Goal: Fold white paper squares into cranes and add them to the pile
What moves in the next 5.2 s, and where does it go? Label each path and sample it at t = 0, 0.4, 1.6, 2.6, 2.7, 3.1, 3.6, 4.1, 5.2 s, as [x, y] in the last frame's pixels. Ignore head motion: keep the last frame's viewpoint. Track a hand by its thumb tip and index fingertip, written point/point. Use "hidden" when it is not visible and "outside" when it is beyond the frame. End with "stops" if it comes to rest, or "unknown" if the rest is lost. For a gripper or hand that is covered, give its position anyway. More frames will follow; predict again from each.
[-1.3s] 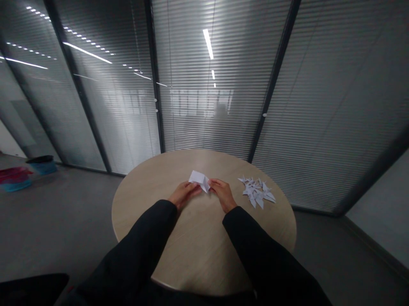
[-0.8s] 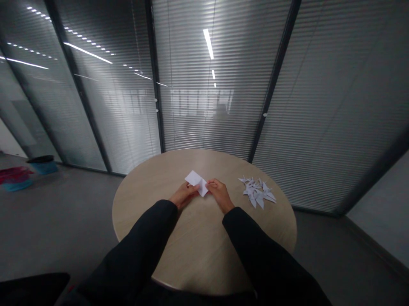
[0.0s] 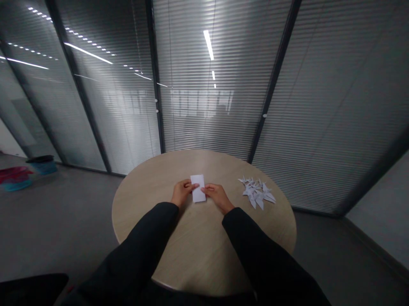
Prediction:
white folded paper square: [198, 188] [197, 189] [185, 187] [193, 184] [194, 183] [194, 184] [192, 184] [191, 185] [199, 181]
left hand: [200, 185]/[196, 186] [199, 182]/[196, 183] [187, 175]/[187, 177] [192, 177]/[193, 177] [195, 181]/[195, 178] [194, 183]/[194, 178] [191, 180]/[193, 177] [192, 183]/[193, 180] [196, 188]/[196, 180]
right hand: [201, 189]/[202, 190] [200, 189]/[200, 190] [195, 198]/[196, 201] [198, 190]/[200, 191] [201, 187]/[202, 191] [204, 185]/[205, 190] [206, 184]/[207, 188] [202, 197]/[193, 188] [201, 190]/[199, 187]

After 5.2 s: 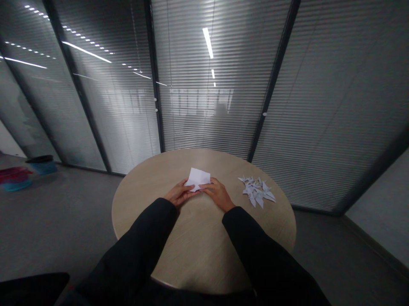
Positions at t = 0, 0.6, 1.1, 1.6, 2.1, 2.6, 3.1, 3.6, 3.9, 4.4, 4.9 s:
white folded paper square: [198, 179] [200, 178] [203, 176] [204, 177] [203, 177] [203, 176] [206, 176] stops
left hand: [195, 186]/[195, 179] [196, 186]/[194, 176] [199, 182]/[199, 177] [203, 186]/[199, 181] [202, 183]/[198, 181] [201, 183]/[198, 182] [198, 182]/[194, 179] [197, 180]/[193, 178] [196, 178]/[192, 179] [190, 174]/[191, 176] [198, 180]/[194, 178]
right hand: [201, 188]/[198, 186] [204, 183]/[205, 185] [208, 181]/[210, 173] [208, 180]/[216, 168] [208, 180]/[214, 168] [206, 181]/[215, 168] [209, 179]/[219, 166] stops

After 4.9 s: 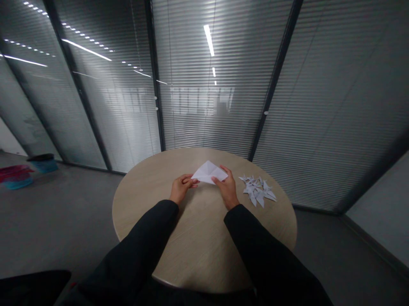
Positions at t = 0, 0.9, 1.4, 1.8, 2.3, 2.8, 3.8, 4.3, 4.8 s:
white folded paper square: [209, 173] [210, 173] [206, 176] [205, 177] [206, 177] [207, 177] [203, 183] [196, 175] [199, 176]
left hand: [199, 179]/[195, 177] [196, 177]/[194, 177] [202, 189]/[197, 178] [203, 186]/[200, 183] [204, 185]/[202, 184] [202, 189]/[204, 185] [206, 196]/[203, 193] [203, 186]/[200, 184] [204, 188]/[200, 183]
right hand: [213, 177]/[220, 165] [213, 176]/[221, 166] [210, 179]/[217, 166] [209, 179]/[215, 167] [210, 179]/[216, 167] [212, 179]/[218, 166] [206, 185]/[212, 167] [200, 185]/[199, 186] [200, 186]/[199, 186]

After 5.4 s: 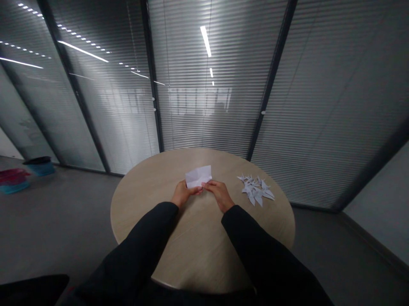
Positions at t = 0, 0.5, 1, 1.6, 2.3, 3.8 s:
right hand: [202, 184]/[203, 187] [203, 182]/[204, 186] [203, 182]/[205, 186] [199, 185]/[200, 186] [215, 176]/[215, 176] [204, 181]/[205, 185]

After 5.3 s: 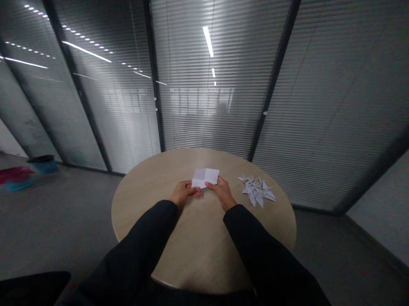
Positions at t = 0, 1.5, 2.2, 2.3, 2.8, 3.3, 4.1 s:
white folded paper square: [205, 178] [199, 187] [196, 190] [195, 190] [193, 190] stops
left hand: [202, 189]/[199, 187] [194, 179]/[193, 181] [192, 177]/[191, 182] [192, 177]/[191, 182] [192, 177]/[191, 182] [192, 177]/[189, 182] [196, 180]/[193, 185]
right hand: [205, 183]/[209, 177] [202, 181]/[202, 176] [203, 187]/[195, 178] [203, 188]/[194, 179] [201, 191]/[191, 180] [202, 185]/[198, 176] [195, 191]/[195, 193]

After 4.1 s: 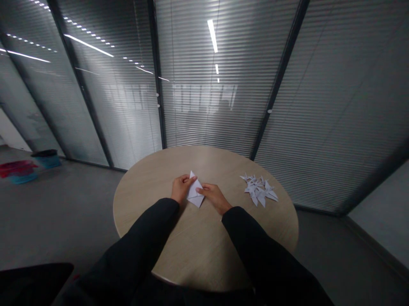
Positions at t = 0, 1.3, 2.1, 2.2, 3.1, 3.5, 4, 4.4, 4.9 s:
left hand: [197, 177]/[194, 182] [192, 171]/[193, 176] [195, 175]/[194, 179] [195, 174]/[194, 180] [200, 179]/[199, 184] stops

